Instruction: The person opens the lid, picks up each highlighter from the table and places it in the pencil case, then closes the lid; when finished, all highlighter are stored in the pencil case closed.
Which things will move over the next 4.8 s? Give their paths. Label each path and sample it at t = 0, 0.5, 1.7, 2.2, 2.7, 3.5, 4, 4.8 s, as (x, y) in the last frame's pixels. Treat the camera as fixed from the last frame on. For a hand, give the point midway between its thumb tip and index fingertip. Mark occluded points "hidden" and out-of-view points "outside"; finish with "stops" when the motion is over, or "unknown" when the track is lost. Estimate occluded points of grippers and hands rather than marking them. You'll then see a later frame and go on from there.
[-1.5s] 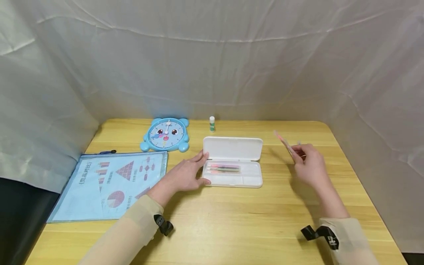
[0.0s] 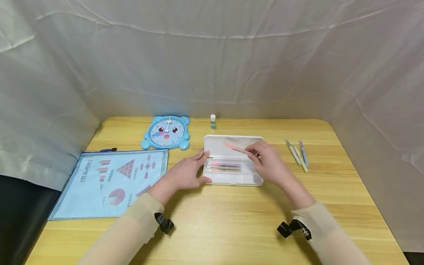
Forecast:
peach-pink highlighter: (240, 150) (226, 159) stops
right hand: (249, 154) (238, 160) (237, 162) (252, 156) (278, 149) (298, 156) (294, 160) (293, 152)

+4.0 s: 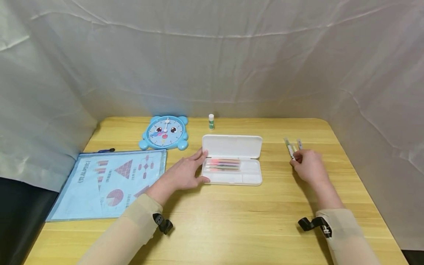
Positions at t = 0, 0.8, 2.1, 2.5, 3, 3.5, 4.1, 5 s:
green and white highlighter: (291, 151) (285, 146) (229, 159) (224, 173) (222, 179) stops
right hand: (293, 159) (292, 151) (243, 163) (233, 173) (231, 178) (238, 173) (269, 158) (299, 158)

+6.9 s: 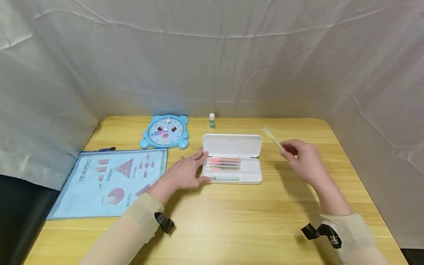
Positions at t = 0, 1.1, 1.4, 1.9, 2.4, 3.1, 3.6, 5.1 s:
yellow highlighter: (274, 141) (230, 169) (225, 172) (223, 175) stops
blue highlighter: (304, 153) (304, 153) (304, 153) (304, 153) (304, 153) (304, 153) (304, 153) (289, 138)
right hand: (281, 148) (237, 169) (233, 171) (229, 174) (230, 176) (260, 155) (301, 148) (295, 143)

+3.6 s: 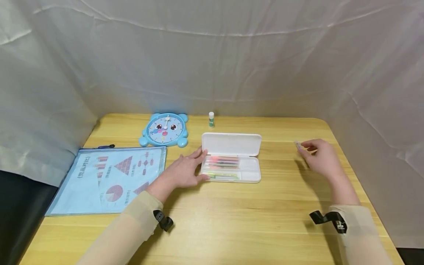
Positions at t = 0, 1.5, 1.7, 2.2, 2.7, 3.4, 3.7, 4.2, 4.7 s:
blue highlighter: (303, 151) (288, 137) (281, 133) (260, 136) (239, 152) (224, 166) (221, 170) stops
right hand: (300, 147) (294, 143) (288, 140) (268, 143) (246, 157) (228, 168) (227, 170) stops

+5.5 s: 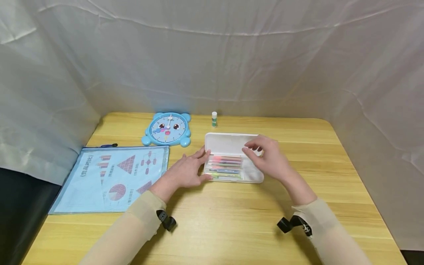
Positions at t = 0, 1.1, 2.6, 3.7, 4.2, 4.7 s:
white pencil case with hinged lid: (235, 158) (235, 158) (234, 159) (234, 164) (234, 166) (234, 167)
left hand: (213, 163) (213, 163) (210, 159) (210, 149) (210, 153) (211, 161)
right hand: (245, 150) (262, 139) (261, 144) (263, 152) (262, 155) (260, 163)

